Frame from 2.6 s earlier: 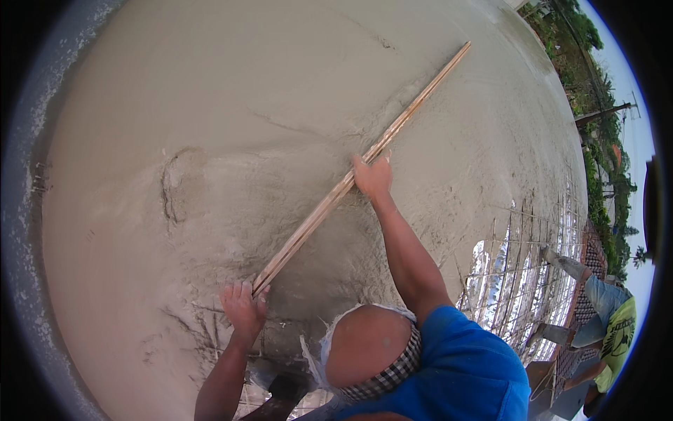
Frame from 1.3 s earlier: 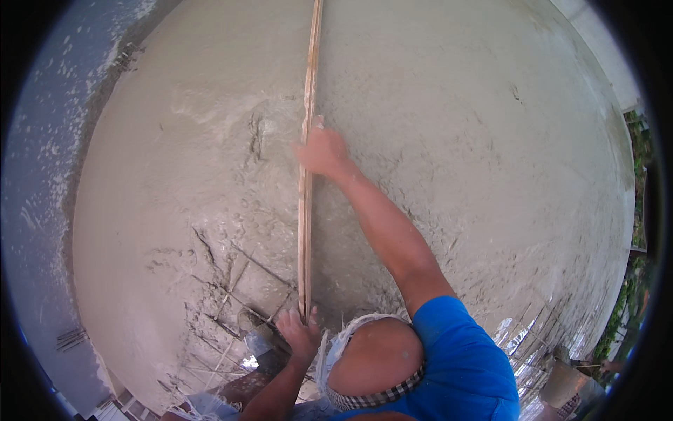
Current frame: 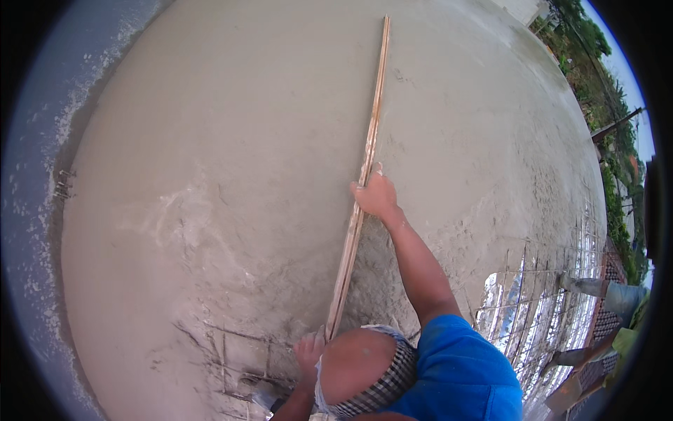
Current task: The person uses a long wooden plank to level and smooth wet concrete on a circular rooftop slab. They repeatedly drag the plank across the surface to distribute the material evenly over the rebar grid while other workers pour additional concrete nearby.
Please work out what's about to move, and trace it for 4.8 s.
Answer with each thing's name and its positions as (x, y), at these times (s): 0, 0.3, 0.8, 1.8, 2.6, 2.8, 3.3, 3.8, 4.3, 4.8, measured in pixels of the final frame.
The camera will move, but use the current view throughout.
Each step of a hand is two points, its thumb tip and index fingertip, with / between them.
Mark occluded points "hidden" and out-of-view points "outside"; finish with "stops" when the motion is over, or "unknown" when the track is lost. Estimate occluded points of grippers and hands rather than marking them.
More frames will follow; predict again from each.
long wooden plank: (367, 163) (381, 161) (406, 141) (447, 149) (473, 186) (480, 204) (478, 184) (452, 143) (404, 112) (352, 105)
left hand: (332, 339)/(321, 327) (338, 333)/(329, 322) (363, 295)/(351, 281) (392, 286)/(383, 271) (391, 318)/(389, 298) (389, 328)/(388, 308) (407, 308)/(402, 288) (404, 273)/(394, 257) (385, 251)/(371, 238) (362, 252)/(346, 243)
right hand: (355, 183)/(374, 177) (370, 181)/(393, 171) (393, 151)/(414, 143) (436, 154)/(453, 153) (462, 191)/(477, 191) (471, 207)/(486, 208) (469, 187)/(481, 190) (443, 142)/(455, 143) (395, 112)/(410, 110) (346, 108)/(361, 102)

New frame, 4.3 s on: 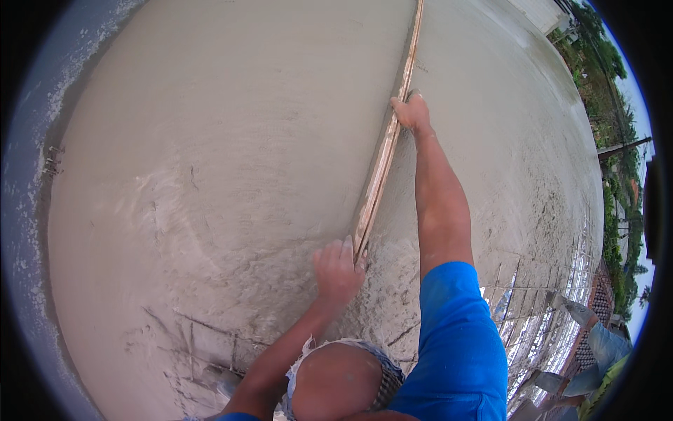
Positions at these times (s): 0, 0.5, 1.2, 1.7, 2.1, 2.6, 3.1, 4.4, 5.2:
long wooden plank: (402, 100) (342, 87) (245, 111) (188, 151) (150, 191) (151, 193) (252, 163) (343, 172) (401, 168)
left hand: (364, 256)/(349, 240) (338, 254)/(321, 243) (284, 275)/(264, 267) (264, 299)/(246, 297) (259, 320)/(242, 323) (262, 324)/(244, 326) (283, 339)/(263, 330) (295, 362)/(286, 345) (311, 332)/(313, 312)
right hand: (393, 100)/(410, 99) (337, 91)/(355, 85) (245, 113)/(266, 103) (190, 156)/(206, 140) (154, 202)/(165, 179) (158, 208)/(166, 173) (247, 176)/(271, 159) (326, 209)/(357, 194) (388, 181)/(415, 174)

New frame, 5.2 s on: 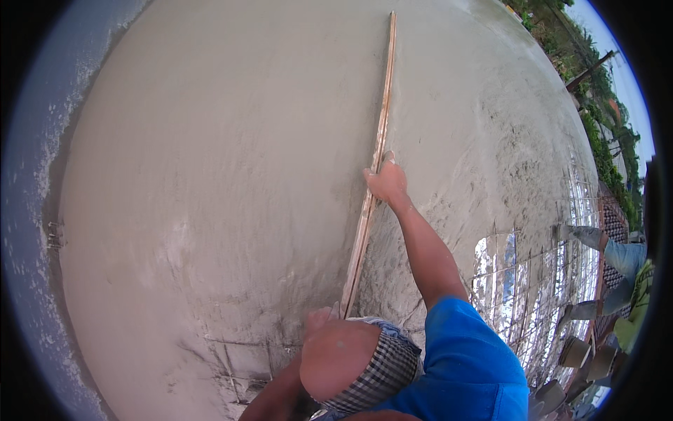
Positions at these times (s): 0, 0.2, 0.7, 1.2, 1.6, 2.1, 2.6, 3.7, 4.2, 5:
long wooden plank: (377, 156) (400, 148) (419, 142) (447, 173) (458, 170) (431, 115) (400, 96) (293, 119) (269, 135) (269, 170)
left hand: (339, 323)/(335, 303) (359, 304)/(353, 282) (372, 297)/(366, 269) (369, 312)/(371, 291) (378, 299)/(378, 275) (383, 244)/(375, 222) (386, 233)/(374, 214) (349, 273)/(330, 263) (342, 288)/(321, 276) (327, 324)/(308, 313)
right hand: (369, 170)/(391, 158) (389, 156)/(414, 143) (410, 147)/(433, 138) (437, 178)/(455, 176) (447, 171)/(464, 173) (422, 116)/(436, 119) (390, 100)/(404, 98) (290, 132)/(305, 122) (272, 146)/(287, 131) (268, 181)/(287, 158)

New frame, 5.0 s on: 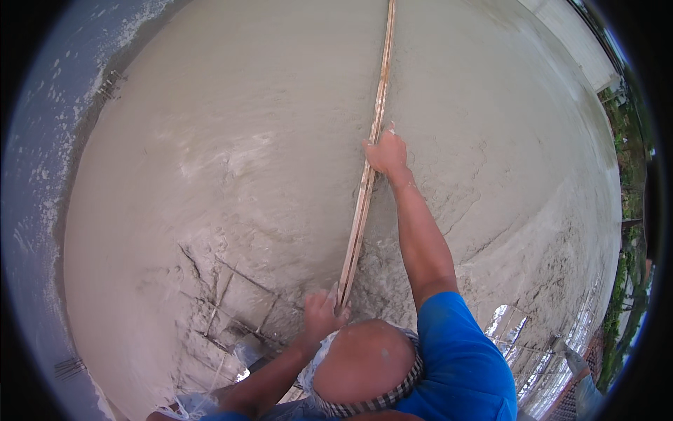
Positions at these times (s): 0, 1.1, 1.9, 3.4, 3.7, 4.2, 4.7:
long wooden plank: (375, 135) (247, 167) (187, 233) (175, 273) (175, 300) (176, 329) (171, 317)
left hand: (347, 305)/(336, 286) (316, 332)/(293, 320) (319, 356)/(304, 349) (317, 361)/(291, 358) (318, 369)/(292, 369) (321, 371)/(306, 368) (321, 368)/(312, 365)
right hand: (365, 144)/(390, 136) (244, 189)/(258, 183) (195, 258)/(204, 247) (185, 288)/(178, 255) (186, 314)/(188, 294) (187, 344)/(187, 327) (186, 335)/(184, 315)

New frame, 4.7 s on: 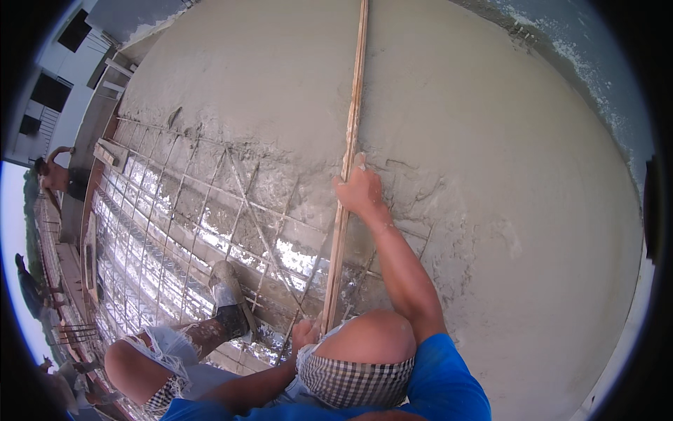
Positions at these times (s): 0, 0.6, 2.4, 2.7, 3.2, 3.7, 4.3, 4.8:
long wooden plank: (350, 153) (403, 127) (248, 110) (94, 37) hidden hidden hidden hidden
left hand: (321, 331)/(322, 322) (342, 299)/(335, 268) (291, 310)/(267, 289) (85, 265)/(69, 228) unknown
right hand: (338, 180)/(358, 172) (392, 137)/(423, 125) (221, 121)/(243, 94) (110, 37)/(126, 21) unknown

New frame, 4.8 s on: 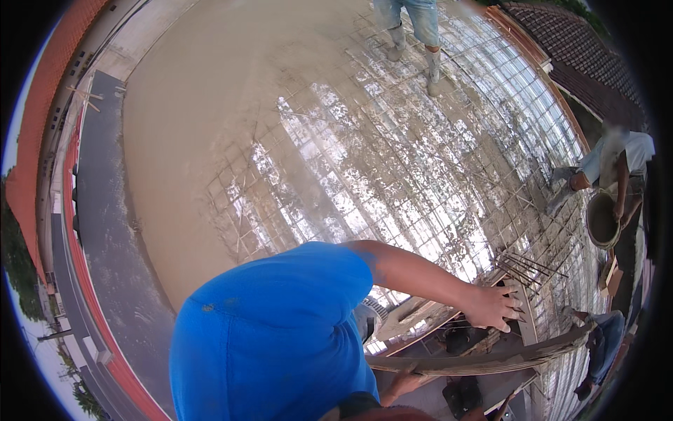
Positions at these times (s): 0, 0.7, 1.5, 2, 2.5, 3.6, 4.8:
long wooden plank: (452, 365) (500, 281) (215, 217) (213, 130) (226, 57) outside (326, 23)
left hand: (486, 327)/(501, 328) (309, 235)/(301, 225) (193, 234)/(188, 214) (192, 176)/(181, 185) (220, 49)/(219, 66) outside/(338, 3) (327, 23)/(330, 28)
right hand: (415, 359)/(430, 370) (444, 329)/(456, 325) (262, 217)/(258, 204) (234, 138)/(225, 132) (272, 49)/(268, 41) outside (369, 12)/(363, 13)

